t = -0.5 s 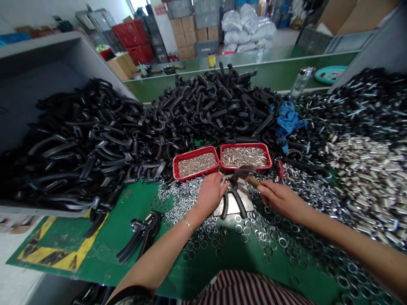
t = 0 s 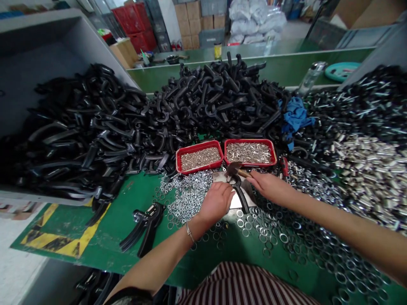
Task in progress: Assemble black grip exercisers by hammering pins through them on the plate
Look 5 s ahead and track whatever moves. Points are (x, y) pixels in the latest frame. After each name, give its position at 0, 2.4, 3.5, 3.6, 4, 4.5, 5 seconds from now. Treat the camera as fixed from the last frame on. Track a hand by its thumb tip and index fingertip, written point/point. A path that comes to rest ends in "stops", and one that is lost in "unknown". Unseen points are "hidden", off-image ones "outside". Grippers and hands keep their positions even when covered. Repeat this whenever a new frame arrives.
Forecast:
wooden-handled claw hammer: (256, 180) (294, 221) stops
black grip exerciser: (238, 191) (136, 224) stops
black exerciser handle with socket: hidden (178, 182) (230, 176) (231, 175) (234, 189) (225, 185) (228, 189)
silver metal sleeve: hidden hidden hidden hidden hidden (259, 174) (237, 178)
left hand: (234, 193)/(232, 190) (180, 189)/(178, 177) (237, 182)/(235, 179) (238, 181)/(237, 178) (234, 190)/(237, 187) (228, 188)/(230, 176) (233, 175)/(232, 174)

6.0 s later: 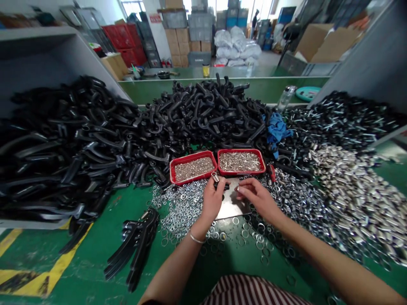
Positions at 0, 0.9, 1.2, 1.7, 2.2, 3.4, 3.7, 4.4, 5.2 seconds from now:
black exerciser handle with socket: (223, 186) (223, 190) (220, 192) (224, 196) (226, 197) (225, 189) (227, 190) (229, 193) (232, 213)
silver metal sleeve: (216, 178) (216, 183) (209, 178) (215, 178) (215, 178) (220, 178) (225, 181) (224, 184) (224, 195)
left hand: (225, 180)/(226, 183) (224, 182)/(227, 186) (216, 176)/(221, 179) (225, 177)/(227, 183) (224, 178)/(226, 183) (224, 181)/(222, 184) (228, 184)/(227, 187) (228, 184)/(229, 186) (232, 196)/(232, 199)
right hand: (239, 192)/(238, 191) (250, 190)/(248, 192) (302, 162)/(298, 161) (291, 150)/(294, 152) (259, 182)/(257, 177) (231, 187)/(233, 192) (234, 187)/(234, 206) (233, 194)/(231, 209) (240, 214)/(240, 222)

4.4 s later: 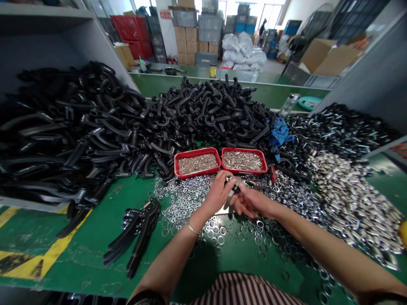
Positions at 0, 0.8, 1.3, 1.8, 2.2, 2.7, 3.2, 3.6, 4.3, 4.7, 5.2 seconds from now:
wooden-handled claw hammer: (288, 220) (288, 220) (291, 218) (281, 216) (290, 226) (277, 206) (269, 203) (264, 197) (275, 213) stops
black exerciser handle with socket: (233, 188) (235, 206) (226, 198) (226, 198) (226, 197) (230, 201) (228, 197) (227, 196) (240, 205) (239, 204) (257, 223)
black hooked exerciser handle: hidden hidden hidden hidden hidden hidden hidden hidden hidden (226, 131) (232, 195)
silver metal sleeve: (228, 179) (228, 190) (235, 192) (235, 192) (235, 192) (235, 195) (235, 198) (235, 197) hidden hidden hidden
left hand: (234, 178)/(234, 180) (238, 190)/(237, 193) (240, 169)/(240, 169) (237, 159)/(236, 160) (231, 183)/(229, 188) (235, 192)/(230, 190) (236, 208)/(228, 181) (236, 207)/(227, 182) (231, 146)/(233, 140) (231, 143)/(230, 142) (227, 187)/(228, 181)
right hand: (238, 189)/(234, 204) (245, 207)/(243, 215) (273, 218)/(264, 215) (277, 215)/(272, 207) (270, 209)/(274, 215) (270, 207)/(268, 207) (263, 198)/(265, 206) (262, 197)/(259, 199) (248, 185)/(242, 189) (249, 184)/(246, 191) (256, 192)/(246, 198)

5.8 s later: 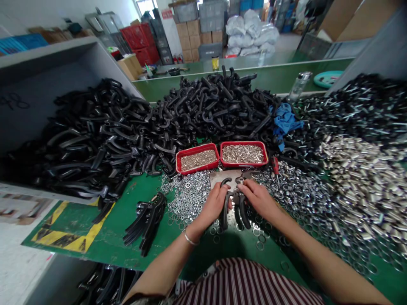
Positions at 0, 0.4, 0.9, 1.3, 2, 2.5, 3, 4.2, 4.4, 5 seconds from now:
black exerciser handle with socket: (242, 210) (243, 217) (241, 214) (238, 209) (226, 200) (226, 200) (226, 200) (232, 197) stops
black hooked exerciser handle: (225, 203) (229, 197) (226, 199) (231, 182) (217, 191) (217, 191) (224, 182) stops
left hand: (227, 185)/(230, 188) (232, 188)/(235, 195) (230, 189)/(230, 189) (235, 186)/(231, 180) (230, 152)/(231, 153) (230, 148)/(230, 147) (224, 184)/(222, 187) (228, 201)/(228, 188) stops
right hand: (238, 186)/(244, 193) (238, 190)/(244, 197) (238, 189)/(242, 198) (230, 184)/(230, 186) (236, 154)/(239, 153) (237, 153)/(238, 153) (238, 153)/(238, 154) (234, 177)/(235, 179) (233, 177)/(235, 179) (258, 191)/(264, 188)

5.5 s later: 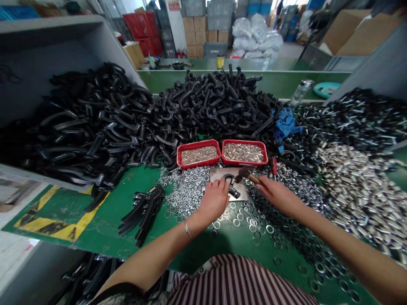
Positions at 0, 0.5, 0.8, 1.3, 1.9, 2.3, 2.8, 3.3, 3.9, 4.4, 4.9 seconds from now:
wooden-handled claw hammer: (265, 186) (288, 217) (288, 217) (288, 217) (288, 217) (288, 217) (288, 217) (288, 217) hidden hidden hidden
black exerciser handle with socket: (233, 192) (216, 177) (220, 188) (222, 194) (222, 198) (223, 192) (223, 190) stops
black hooked exerciser handle: (226, 177) (228, 187) (233, 188) (236, 190) (237, 198) (236, 188) stops
red-handled screwdriver: (274, 168) (273, 163) (286, 158) (239, 164) (231, 162) (276, 161) (278, 171) stops
left hand: (230, 195)/(230, 182) (219, 181)/(217, 166) (223, 185)/(223, 176) (227, 188)/(224, 177) (226, 187)/(224, 179) (222, 181)/(222, 173) (191, 154)/(191, 154) (192, 153)/(193, 155) (228, 180)/(225, 180) (229, 182)/(227, 180) (214, 160)/(215, 159)
right hand: (256, 187)/(254, 186) (272, 168)/(276, 169) (278, 164)/(284, 164) (232, 165)/(234, 167) (225, 166)/(223, 171) (272, 163)/(278, 166) (208, 153)/(209, 156) (205, 151)/(205, 154) (245, 180)/(247, 181) (246, 191)/(245, 191) (239, 182)/(240, 183)

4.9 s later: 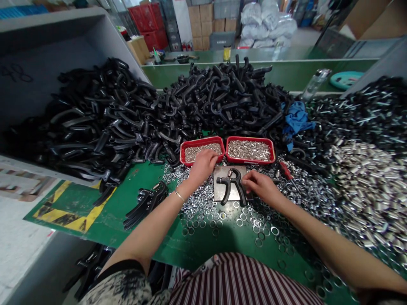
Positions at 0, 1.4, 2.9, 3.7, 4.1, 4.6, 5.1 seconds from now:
wooden-handled claw hammer: hidden (289, 203) (273, 193) (263, 169) (259, 185) (273, 202) (288, 219)
black exerciser handle with socket: (226, 189) (226, 189) (226, 189) (227, 179) (226, 181) (133, 201) (134, 201)
black hooked exerciser handle: (240, 188) (240, 188) (239, 189) (240, 190) (241, 191) (144, 200) (146, 204)
left hand: (217, 158)/(219, 158) (213, 164)/(213, 164) (234, 168)/(234, 170) (233, 186)/(234, 184) (233, 192)/(227, 188) (137, 202)/(134, 201) (154, 159)/(162, 157)
right hand: (243, 182)/(244, 183) (280, 200)/(287, 200) (264, 188)/(259, 180) (250, 168)/(244, 165) (253, 187)/(247, 181) unknown

